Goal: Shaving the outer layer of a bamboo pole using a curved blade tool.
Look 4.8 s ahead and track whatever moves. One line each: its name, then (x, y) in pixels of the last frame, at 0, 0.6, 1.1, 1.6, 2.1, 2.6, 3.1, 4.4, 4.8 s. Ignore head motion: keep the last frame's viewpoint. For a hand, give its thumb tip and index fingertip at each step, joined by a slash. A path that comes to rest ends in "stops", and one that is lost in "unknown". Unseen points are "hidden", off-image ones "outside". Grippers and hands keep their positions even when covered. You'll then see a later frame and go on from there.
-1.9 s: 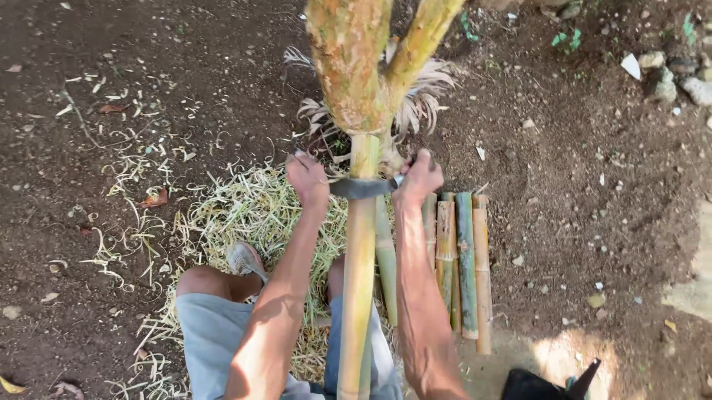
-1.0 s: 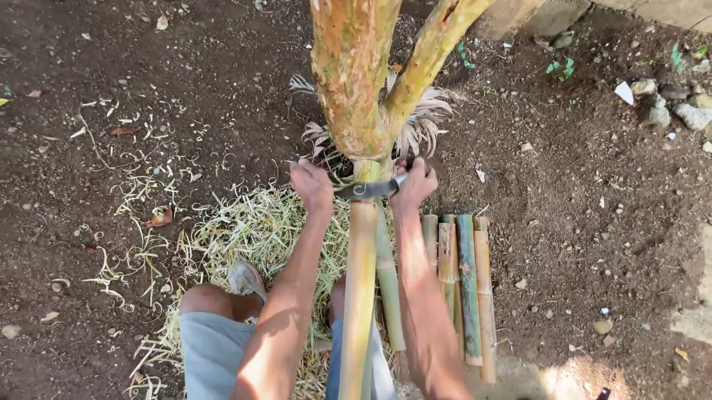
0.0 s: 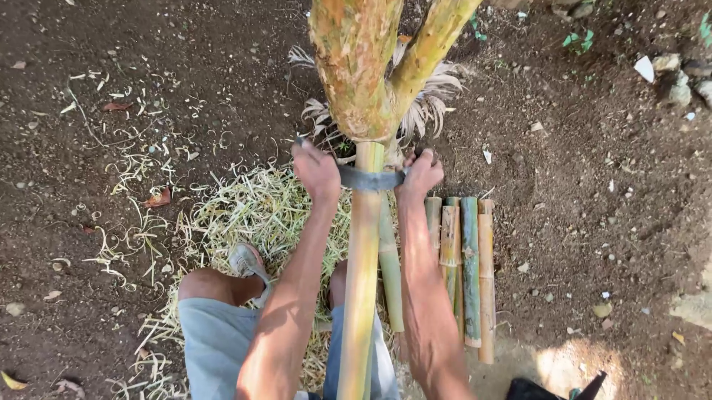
curved sickle blade: (369, 180) (367, 168) (364, 165) (366, 197) (367, 193) (364, 166) (362, 142) (434, 300) (408, 259)
long bamboo pole: (362, 276) (362, 276) (362, 276) (362, 276) (362, 276) (362, 276) (362, 276) (363, 289) (359, 291)
left hand: (308, 143)/(315, 154) (305, 132)/(312, 143) (304, 131)/(312, 145) (307, 175)/(318, 182) (307, 170)/(318, 179) (309, 143)/(316, 153) (303, 128)/(311, 137) (365, 292)/(355, 263) (377, 297)/(355, 272)
right hand: (430, 150)/(424, 155) (425, 139)/(419, 146) (429, 127)/(425, 133) (430, 148)/(430, 155) (431, 142)/(430, 148) (428, 119)/(426, 128) (427, 106)/(432, 113) (451, 314)/(452, 314) (444, 261)/(443, 263)

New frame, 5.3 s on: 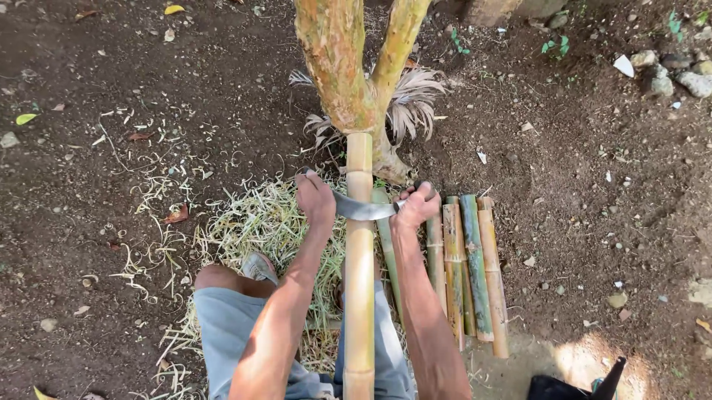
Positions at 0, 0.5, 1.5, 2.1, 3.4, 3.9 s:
curved sickle blade: (363, 210) (367, 173) (365, 192) (362, 174) (359, 185) (358, 190)
left hand: (311, 172)/(315, 181) (311, 142)/(315, 152) (308, 160)/(313, 169) (308, 150)/(315, 158) (310, 165)/(318, 174) (314, 174)/(322, 178)
right hand: (427, 184)/(421, 187) (423, 145)/(419, 152) (425, 156)/(421, 161) (422, 136)/(418, 141) (418, 139)/(422, 142) (416, 142)/(422, 144)

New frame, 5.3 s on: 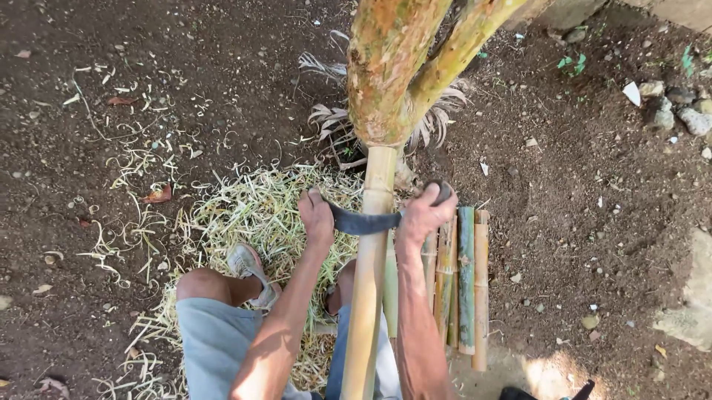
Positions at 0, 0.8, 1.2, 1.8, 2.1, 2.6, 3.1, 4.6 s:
curved sickle blade: (365, 223) (367, 211) (367, 217) (377, 205) (372, 187) (370, 201) (369, 209) (373, 210)
left hand: (310, 189)/(320, 196) (362, 256)/(364, 236) (381, 263)/(355, 238) (320, 166)/(326, 173) (317, 160)/(323, 170) (313, 179)/(323, 186) (313, 177)/(322, 183) (323, 168)/(331, 172)
right hand: (432, 186)/(435, 183) (436, 181)/(431, 185) (436, 189)/(430, 192) (442, 172)/(438, 174) (434, 150)/(430, 155) (433, 161)/(429, 165) (432, 167)/(427, 169) (435, 176)/(430, 181)

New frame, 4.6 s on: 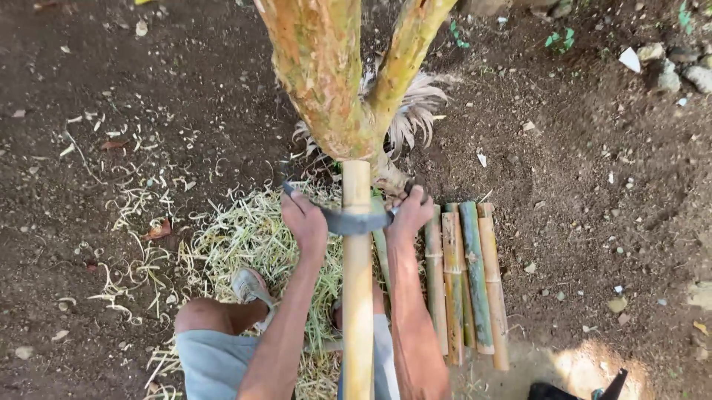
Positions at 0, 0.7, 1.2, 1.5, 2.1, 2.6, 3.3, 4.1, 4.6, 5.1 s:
curved sickle blade: (356, 224) (355, 215) (356, 225) (356, 215) (357, 218) (356, 215) (384, 223) (348, 205) (353, 234) (360, 237)
long bamboo pole: (357, 284) (357, 284) (357, 284) (357, 284) (357, 284) (357, 284) (357, 284) (357, 284) (363, 303) (363, 297)
left hand: (298, 189)/(307, 192) (293, 191)/(303, 197) (294, 201)/(306, 207) (297, 193)/(308, 197) (300, 198)/(310, 201) (302, 197)/(311, 199) (314, 212)/(319, 218) (295, 188)/(308, 195) (371, 287)/(354, 258) (308, 213)/(315, 221)
right hand: (416, 181)/(411, 186) (416, 175)/(411, 181) (418, 171)/(414, 175) (416, 164)/(414, 168) (417, 163)/(418, 162) (416, 159)/(418, 159) (405, 171)/(415, 168) (406, 155)/(408, 156) (418, 181)/(415, 185) (422, 195)/(417, 198)

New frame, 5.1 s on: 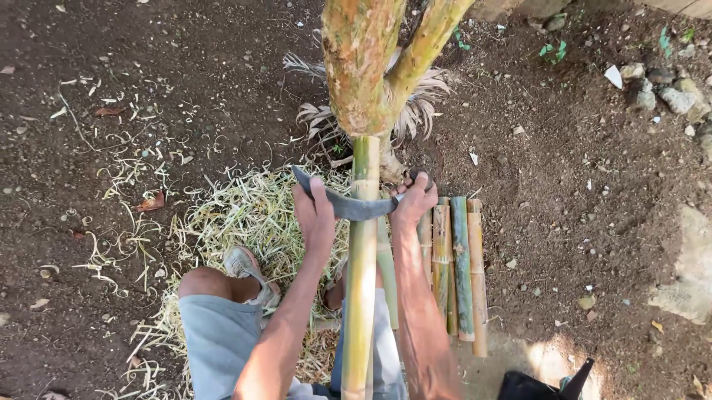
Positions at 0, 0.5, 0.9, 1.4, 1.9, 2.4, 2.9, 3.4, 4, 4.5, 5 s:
curved sickle blade: (362, 209) (364, 181) (362, 195) (365, 200) (367, 185) (361, 190) (357, 188) (358, 174) (354, 191) (354, 177) (361, 192)
left hand: (315, 180)/(319, 190) (304, 148)/(310, 158) (306, 164)/(314, 171) (311, 157)/(318, 162) (320, 143)/(324, 148) (304, 162)/(313, 168) (302, 165)/(312, 168) (304, 152)/(314, 159) (305, 170)/(313, 174) (320, 190)/(342, 203) (375, 255)/(345, 231)
right hand: (423, 174)/(417, 177) (421, 146)/(418, 150) (422, 168)/(418, 172) (419, 172)/(413, 177) (421, 161)/(413, 167) (420, 152)/(416, 158) (420, 142)/(417, 143) (422, 128)/(420, 133) (418, 138)/(423, 137) (420, 140)/(414, 144) (422, 169)/(415, 173)

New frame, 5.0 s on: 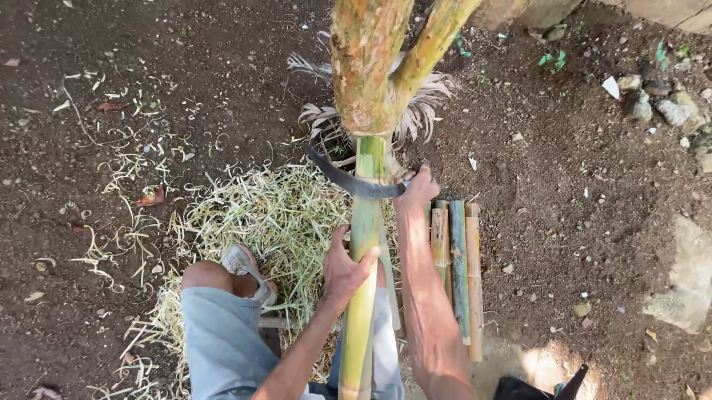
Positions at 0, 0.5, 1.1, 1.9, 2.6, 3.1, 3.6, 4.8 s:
curved sickle blade: (365, 189) (368, 204) (366, 198) (367, 198) (371, 164) (374, 171) (375, 174) hidden
left hand: (377, 250)/(348, 225) (316, 158)/(320, 165) (313, 159)/(320, 163) (314, 151)/(321, 159) (318, 122)/(322, 133) (326, 122)/(331, 130) (329, 123)/(330, 133) (343, 242)/(339, 235)
right hand: (425, 166)/(419, 171) (429, 181)/(421, 184) (422, 169)/(417, 173) (425, 174)/(420, 179) (424, 142)/(419, 146) (416, 154)/(412, 156) (415, 158)/(411, 159) (447, 215)/(441, 215)

